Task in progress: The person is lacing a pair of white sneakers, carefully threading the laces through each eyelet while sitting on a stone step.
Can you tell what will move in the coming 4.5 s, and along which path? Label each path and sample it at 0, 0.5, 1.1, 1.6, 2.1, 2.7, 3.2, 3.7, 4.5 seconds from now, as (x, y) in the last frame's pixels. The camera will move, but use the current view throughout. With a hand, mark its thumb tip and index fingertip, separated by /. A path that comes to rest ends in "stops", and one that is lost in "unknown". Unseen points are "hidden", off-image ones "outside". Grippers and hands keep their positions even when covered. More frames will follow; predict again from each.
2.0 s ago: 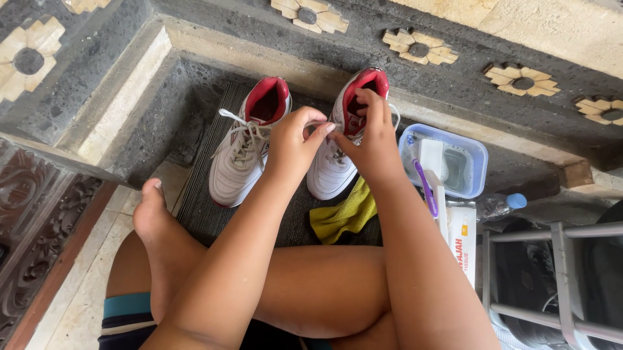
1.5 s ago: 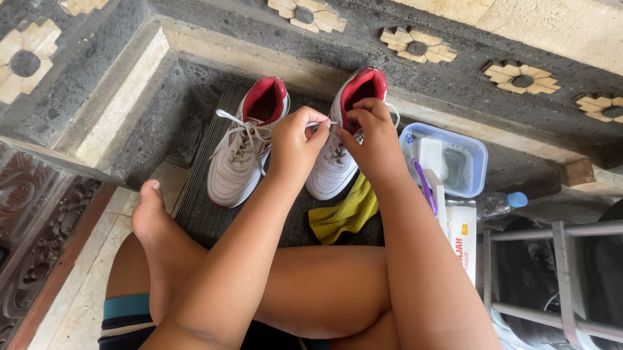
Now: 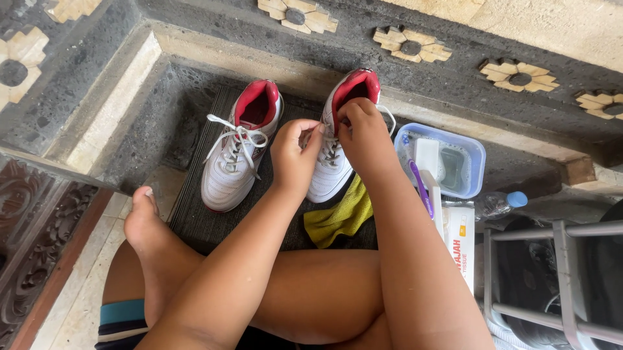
white sneaker with red lining: (343, 138) (344, 139) (344, 140) (343, 139) (336, 158) (339, 153) (335, 155) (339, 138) (332, 149)
white shoelace: (332, 141) (337, 141) (341, 133) (344, 135) (343, 142) (382, 121) (335, 147) (346, 132) (337, 135)
left hand: (321, 126)/(318, 126) (342, 125)/(334, 104) (335, 128)/(339, 114) (338, 141)/(334, 112) (342, 171)/(332, 128) (346, 163)/(335, 127) (341, 161)/(334, 126) (344, 140)/(334, 114) (340, 139)/(336, 135)
right hand: (345, 125)/(341, 117) (347, 121)/(343, 120) (349, 108)/(356, 101) (353, 115)/(349, 117) (340, 146)/(351, 112) (478, 97)/(474, 98) (347, 139)/(343, 128) (363, 135)/(366, 133) (361, 119)/(340, 109)

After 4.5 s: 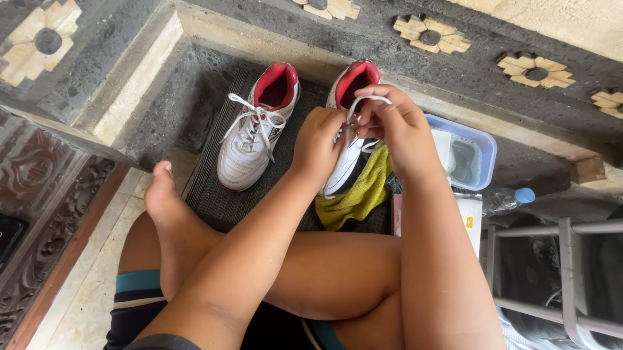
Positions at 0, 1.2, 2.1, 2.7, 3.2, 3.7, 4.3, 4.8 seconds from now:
white sneaker with red lining: (347, 132) (344, 133) (344, 134) (346, 137) (345, 136) (349, 146) (346, 144) (343, 146)
white shoelace: (352, 119) (342, 127) (340, 128) (349, 123) (357, 116) (352, 127) (348, 140) (348, 138)
left hand: (354, 124)/(351, 120) (348, 115)/(347, 109) (335, 118)/(333, 116) (334, 126)/(332, 123) (346, 123)/(336, 129) (356, 143)/(345, 163) (328, 157)/(337, 133) (337, 139)/(327, 139)
right hand: (377, 103)/(357, 93) (360, 109)/(362, 102) (354, 130)/(370, 135) (397, 94)/(388, 99) (400, 71)/(410, 80) (405, 67)/(416, 58) (364, 103)/(384, 91) (370, 142)/(370, 137)

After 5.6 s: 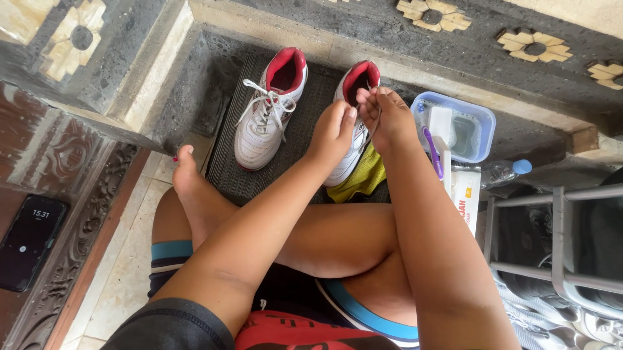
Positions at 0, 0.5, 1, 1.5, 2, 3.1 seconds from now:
white shoelace: (363, 119) (357, 105) (359, 103) (357, 110) (350, 103) (348, 114)
left hand: (351, 108)/(352, 118) (344, 104)/(349, 89) (353, 101)/(362, 96) (366, 111)/(364, 110) (353, 102)/(351, 95) (350, 109)/(349, 105)
right hand: (381, 89)/(373, 92) (378, 82)/(366, 84) (365, 83)/(385, 76) (354, 85)/(357, 89) (357, 101)/(352, 89) (354, 109)/(353, 98)

